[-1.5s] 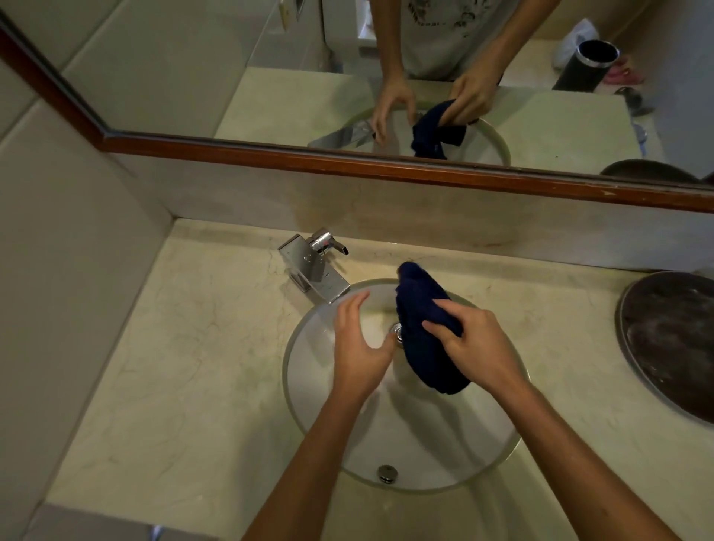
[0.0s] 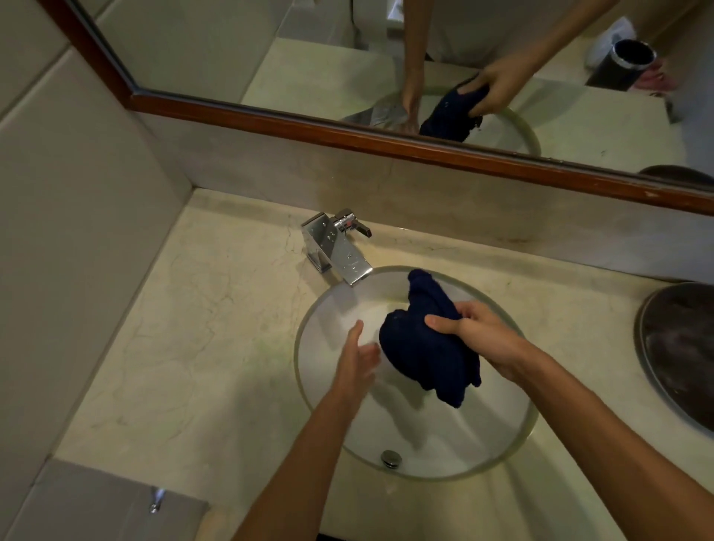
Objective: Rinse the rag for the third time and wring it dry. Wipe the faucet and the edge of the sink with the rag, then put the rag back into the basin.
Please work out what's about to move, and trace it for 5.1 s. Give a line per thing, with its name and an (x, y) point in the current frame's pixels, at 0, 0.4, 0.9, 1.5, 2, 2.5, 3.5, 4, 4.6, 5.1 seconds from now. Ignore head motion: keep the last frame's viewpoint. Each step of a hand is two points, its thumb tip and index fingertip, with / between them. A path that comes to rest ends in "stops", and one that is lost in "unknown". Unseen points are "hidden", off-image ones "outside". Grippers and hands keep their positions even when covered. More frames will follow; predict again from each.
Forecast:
dark blue rag: (430, 340) (437, 340) (412, 352) (305, 452) (274, 337) (330, 293) (358, 269) (429, 260) (394, 233) (518, 264)
left hand: (368, 321)/(390, 344) (390, 312)/(410, 320) (387, 370)/(379, 338) (293, 435)/(266, 435) (256, 314)/(236, 326) (310, 271)/(292, 281) (339, 295)/(336, 289) (403, 258)/(382, 251) (392, 246)/(380, 230) (514, 280)/(500, 257)
right hand: (424, 319)/(421, 323) (458, 319)/(450, 322) (433, 364)/(423, 320) (315, 436)/(334, 418) (269, 319)/(297, 319) (327, 274)/(347, 282) (350, 239)/(362, 241) (440, 241)/(449, 249) (403, 225)/(412, 242) (528, 258)/(537, 269)

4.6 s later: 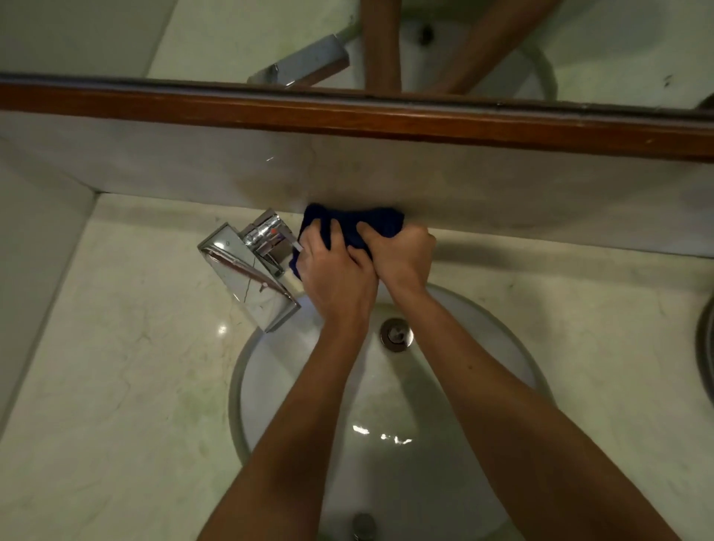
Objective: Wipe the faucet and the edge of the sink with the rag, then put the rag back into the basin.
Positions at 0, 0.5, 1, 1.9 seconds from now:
dark blue rag: (349, 231) (524, 258) (386, 297) outside
left hand: (347, 249)/(332, 227) (518, 282)/(498, 250) (378, 314)/(349, 271) outside
right hand: (359, 220)/(376, 240) (538, 249)/(552, 261) (404, 287)/(413, 288) outside

